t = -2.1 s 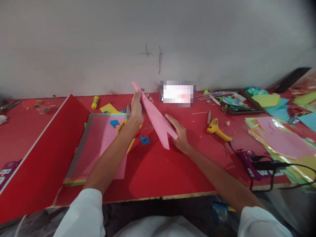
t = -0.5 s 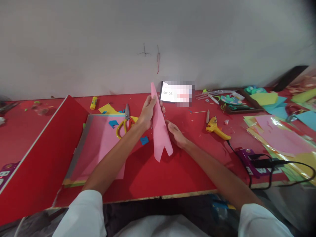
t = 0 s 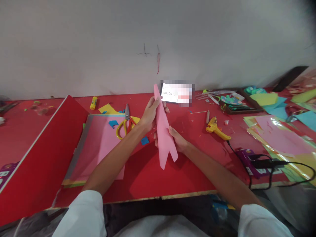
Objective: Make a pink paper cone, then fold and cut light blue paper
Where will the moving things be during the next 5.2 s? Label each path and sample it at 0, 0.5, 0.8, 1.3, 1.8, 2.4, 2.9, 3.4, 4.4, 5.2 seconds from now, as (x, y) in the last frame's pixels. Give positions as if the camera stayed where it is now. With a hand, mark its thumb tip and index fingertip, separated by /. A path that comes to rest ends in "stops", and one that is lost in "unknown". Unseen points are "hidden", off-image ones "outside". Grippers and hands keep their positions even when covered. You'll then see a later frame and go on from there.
pink paper sheet: (163, 130) (164, 130) (163, 135) (165, 146) (166, 146) (169, 145) (169, 145) (151, 121) (151, 121) (146, 121)
left hand: (160, 97)/(161, 99) (162, 98)/(161, 101) (163, 103)/(163, 107) (169, 114)/(167, 118) (168, 113)/(168, 118) (171, 114)/(169, 121) (167, 111)/(166, 115) (128, 92)/(132, 100) (126, 92)/(132, 102) (131, 91)/(130, 98)
right hand: (169, 126)/(157, 131) (166, 126)/(159, 131) (168, 122)/(158, 130) (168, 119)/(159, 126) (166, 120)/(161, 126) (168, 120)/(163, 127) (166, 119)/(161, 128) (178, 119)/(177, 128) (160, 135)/(159, 126) (180, 122)/(178, 125)

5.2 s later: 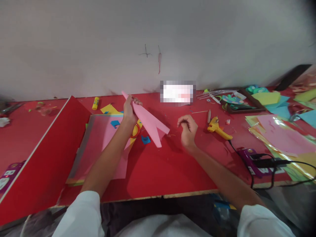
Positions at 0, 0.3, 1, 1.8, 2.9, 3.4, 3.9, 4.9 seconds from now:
pink paper sheet: (147, 121) (158, 134) (161, 137) (164, 141) (163, 139) (162, 139) (161, 139) (162, 136)
left hand: (132, 91)/(131, 99) (158, 100)/(154, 108) (152, 104)/(161, 112) (167, 112)/(166, 110) (162, 109)/(160, 107) unknown
right hand: (181, 121)/(179, 125) (164, 124)/(161, 128) (156, 130)/(157, 126) (161, 125)/(161, 126) (158, 131)/(159, 123) (158, 131)/(159, 116) (160, 129)/(158, 118) (161, 126)/(159, 118)

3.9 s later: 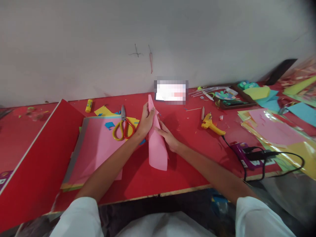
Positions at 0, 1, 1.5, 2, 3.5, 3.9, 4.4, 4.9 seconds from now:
pink paper sheet: (156, 138) (156, 136) (156, 138) (161, 139) (163, 130) (163, 130) (157, 134) (150, 135)
long translucent hot glue stick: hidden hidden hidden hidden hidden hidden (197, 107) (161, 100)
left hand: (155, 108)/(153, 103) (152, 105)/(150, 106) (155, 108)/(152, 103) (161, 108)/(160, 103) (162, 101)/(159, 99) (163, 100)/(160, 99) (158, 102)/(155, 102) (152, 103)/(148, 103)
right hand: (153, 128)/(152, 117) (155, 126)/(153, 118) (155, 126)/(154, 115) (162, 120)/(156, 119) (199, 95)/(196, 95) (199, 96)/(195, 94) (177, 111)/(174, 112) (165, 106)/(155, 99)

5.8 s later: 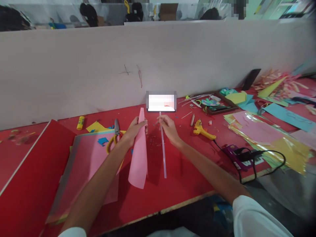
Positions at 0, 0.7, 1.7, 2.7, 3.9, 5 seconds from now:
pink paper sheet: (140, 153) (139, 154) (147, 148) (144, 148) hidden (119, 151)
yellow hot glue gun: (200, 130) (200, 130) (200, 130) (200, 127) (175, 123) (179, 121)
long translucent hot glue stick: (163, 146) (159, 150) (163, 145) (162, 150) (162, 150) (155, 151)
right hand: (159, 119)/(158, 120) (167, 130)/(165, 131) (157, 135)/(158, 140) (203, 132)/(204, 126) (176, 128)/(176, 123) (179, 125)/(180, 121)

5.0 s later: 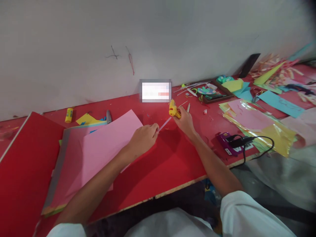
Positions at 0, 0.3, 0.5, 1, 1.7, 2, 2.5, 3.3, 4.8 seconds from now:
long translucent hot glue stick: (148, 142) (149, 141) (150, 142) (152, 145) (153, 151) (154, 153) (153, 152) (155, 153) (151, 156)
left hand: (156, 130)/(156, 134) (156, 131)/(157, 135) (155, 131)/(156, 135) (156, 132)/(158, 134) (160, 130)/(161, 133) (161, 129)/(161, 132) (163, 131)/(161, 133) (165, 130)/(162, 134) (162, 128)/(162, 120)

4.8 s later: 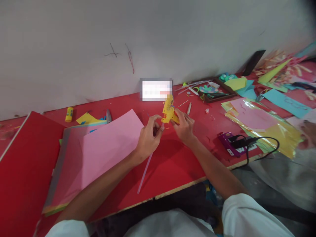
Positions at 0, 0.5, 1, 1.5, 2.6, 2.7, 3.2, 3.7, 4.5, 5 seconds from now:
yellow hot glue gun: (169, 111) (171, 112) (169, 112) (166, 111) (170, 111) (170, 111) (170, 111) (169, 112) (172, 113) (180, 115)
long translucent hot glue stick: (151, 156) (152, 157) (152, 157) (139, 151) (146, 135) hidden hidden hidden (152, 146) (168, 149)
left hand: (162, 128)/(162, 120) (163, 131)/(166, 120) (162, 130)/(165, 119) (154, 124)/(157, 117) (156, 121)/(159, 115) (156, 122)/(161, 115) (154, 124)/(164, 117) (153, 124)/(162, 117) (146, 128)/(147, 122) (126, 121)/(123, 113)
right hand: (171, 118)/(171, 110) (171, 118)/(173, 110) (171, 119)/(173, 111) (165, 118)/(166, 113) (166, 120)/(166, 120) (167, 120)/(166, 120) (167, 121)/(165, 121) (166, 123)/(165, 122) (173, 119)/(178, 110) (180, 117)/(185, 113)

